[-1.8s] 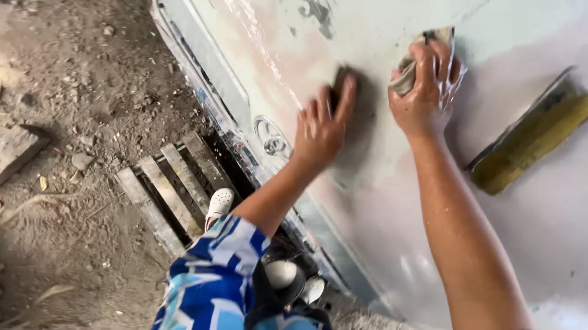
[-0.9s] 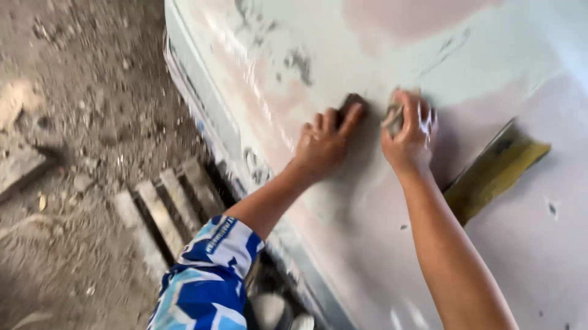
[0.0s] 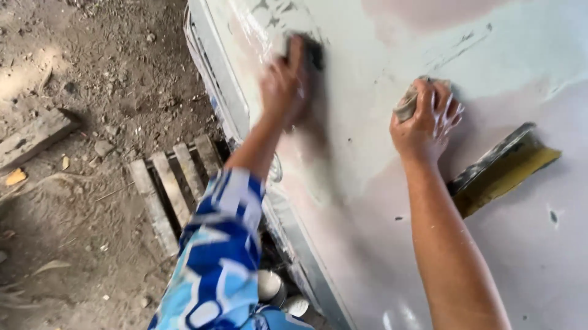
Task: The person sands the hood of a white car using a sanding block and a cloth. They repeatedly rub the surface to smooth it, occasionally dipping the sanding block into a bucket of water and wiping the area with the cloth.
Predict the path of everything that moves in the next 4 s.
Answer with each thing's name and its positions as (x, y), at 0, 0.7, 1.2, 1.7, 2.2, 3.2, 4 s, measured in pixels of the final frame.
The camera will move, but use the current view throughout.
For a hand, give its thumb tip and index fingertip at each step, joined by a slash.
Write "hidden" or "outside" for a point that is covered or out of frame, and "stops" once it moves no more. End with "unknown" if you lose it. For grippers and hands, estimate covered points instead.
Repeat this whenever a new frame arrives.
wooden sanding block wrapped in sandpaper: (301, 62) (334, 131) (336, 130) (326, 123) (298, 105) (250, 99) (270, 115)
crumpled beige cloth: (417, 98) (405, 94) (416, 102) (417, 105) (414, 111) (412, 104) (417, 109)
left hand: (299, 74)/(296, 44) (325, 148)/(333, 112) (340, 153)/(345, 117) (319, 134)/(335, 107) (303, 113)/(295, 77) (251, 89)/(225, 79) (269, 103)/(247, 91)
right hand: (407, 104)/(415, 83) (387, 102)/(405, 77) (400, 104)/(418, 82) (403, 111)/(417, 92) (403, 112)/(414, 94) (405, 116)/(412, 94) (408, 111)/(417, 93)

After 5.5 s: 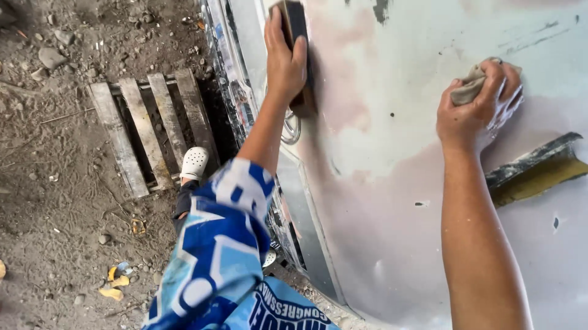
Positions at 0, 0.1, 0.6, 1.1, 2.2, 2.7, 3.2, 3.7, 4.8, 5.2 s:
wooden sanding block wrapped in sandpaper: (298, 53) (326, 109) (368, 149) (384, 141) (359, 33) (331, 59) (311, 69) (291, 95) outside (278, 6)
crumpled beige cloth: (476, 84) (473, 88) (477, 91) (487, 77) (478, 75) (478, 71) (471, 71) (464, 76) (470, 79) (469, 79)
left hand: (304, 57)/(278, 29) (329, 106)/(309, 75) (368, 141)/(358, 106) (382, 153)/(390, 116) (364, 41)/outside (328, 53)/(315, 11) (310, 52)/(286, 21) (291, 79)/(263, 53) outside outside
right hand: (462, 97)/(479, 73) (463, 96)/(483, 70) (467, 95)/(490, 69) (468, 91)/(494, 66) (464, 86)/(488, 60) (461, 84)/(485, 59) (458, 84)/(479, 57) (453, 79)/(473, 53) (454, 80)/(477, 61) (452, 79)/(474, 59)

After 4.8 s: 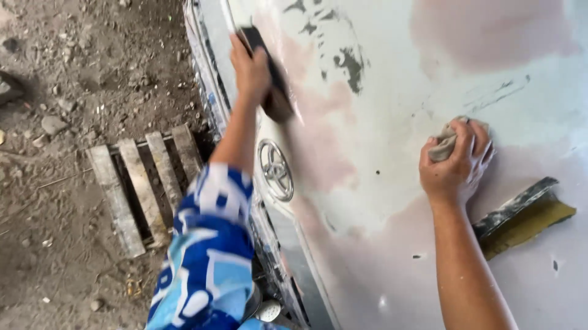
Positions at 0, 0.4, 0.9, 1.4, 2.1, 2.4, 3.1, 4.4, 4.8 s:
wooden sanding block wrapped in sandpaper: (268, 73) (271, 84) (264, 66) (276, 80) (371, 177) (322, 97) (363, 151) (356, 75) (317, 121)
crumpled beige cloth: (450, 141) (449, 140) (447, 143) (457, 147) (457, 147) (459, 149) (457, 151) (435, 85) (435, 85)
left hand: (260, 51)/(231, 33) (268, 68)/(239, 44) (257, 45)/(227, 26) (270, 59)/(240, 37) (372, 188)/(376, 153) (322, 87)/(301, 50) (357, 158)/(378, 121) (334, 221)/(321, 183) (279, 111)/(264, 85)
right hand: (436, 141)/(453, 127) (434, 140)/(451, 124) (432, 144)/(449, 130) (442, 152)/(457, 134) (443, 149)/(461, 134) (442, 152)/(462, 136) (439, 151)/(461, 135) (324, 96)/(381, 57) (321, 153)/(325, 113)

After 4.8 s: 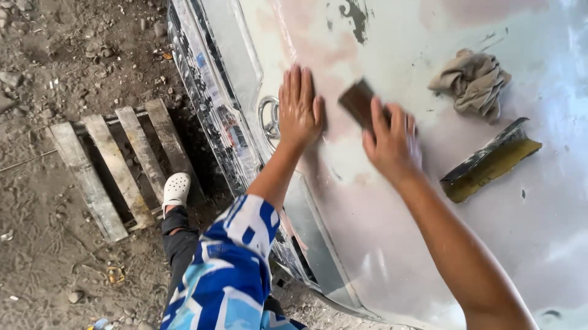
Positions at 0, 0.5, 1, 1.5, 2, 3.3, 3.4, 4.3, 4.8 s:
wooden sanding block wrapped in sandpaper: (365, 105) outside (347, 66) (377, 66) (367, 71) (367, 75) (369, 75) stops
left hand: (319, 97)/(305, 70) (302, 122)/(290, 96) (298, 119)/(286, 94) (296, 120)/(283, 95) (296, 121)/(283, 95) (352, 88)/(343, 77) (343, 86)/(340, 78) (348, 66)/(345, 73) (346, 66)/(346, 74)
right hand: (365, 136)/(376, 98) (345, 15)/outside (346, 96)/(358, 55) (383, 82)/(394, 41) (359, 113)/(372, 54) (382, 96)/(377, 60) (384, 95)/(379, 57) (381, 93)/(376, 54) (371, 90)/(380, 56)

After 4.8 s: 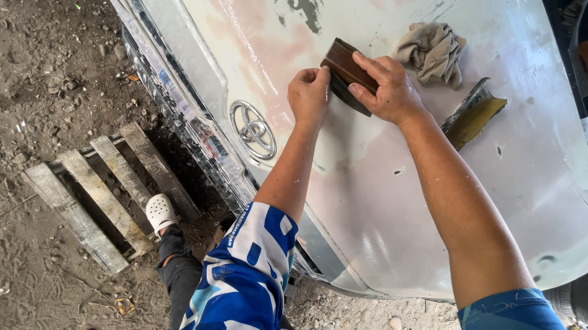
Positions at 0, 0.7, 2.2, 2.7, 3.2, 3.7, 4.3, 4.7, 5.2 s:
wooden sanding block wrapped in sandpaper: (350, 73) (350, 70) (370, 68) (401, 170) (426, 218) (431, 219) (418, 202) (433, 212) (436, 206)
dark sandpaper sheet: hidden hidden hidden hidden hidden hidden (537, 160) (537, 160) (558, 155)
left hand: (324, 67)/(324, 75) (327, 77)/(326, 79) (331, 73)/(328, 75) (392, 172)/(394, 153) (415, 202)/(422, 203) (428, 214)/(421, 211) (426, 192)/(417, 191) (447, 203)/(432, 193) (449, 197)/(432, 188)
right hand: (350, 90)/(356, 56) (342, 102)/(358, 50) (367, 87)/(385, 54) (418, 167)/(427, 149) (415, 243)/(448, 228) (426, 241)/(464, 233) (510, 216)/(519, 214) (547, 172)/(567, 177) (545, 157)/(559, 168)

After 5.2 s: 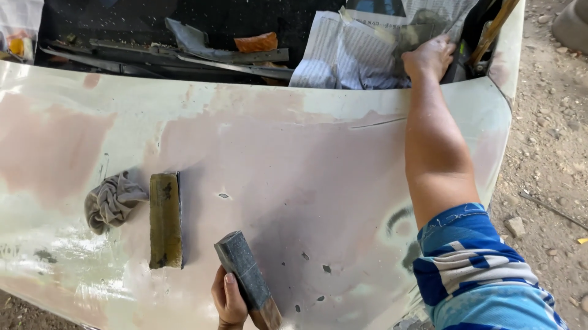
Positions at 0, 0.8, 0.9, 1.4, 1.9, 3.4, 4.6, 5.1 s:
wooden sanding block wrapped in sandpaper: (248, 280) (233, 286) (230, 291) (222, 311) outside outside outside outside
dark sandpaper sheet: (421, 35) (316, 217) (319, 226) (325, 275) outside outside outside outside
worn gray sandpaper piece: hidden (209, 328) outside outside stops
left hand: (228, 273)/(241, 261) (214, 277)/(229, 261) (211, 282)/(227, 270) (201, 293)/(221, 287) outside outside outside outside
right hand: (404, 58)/(441, 40) (319, 218)/(317, 211) (321, 229)/(335, 230) (323, 287)/(328, 272) outside outside outside (266, 249)/(286, 226)

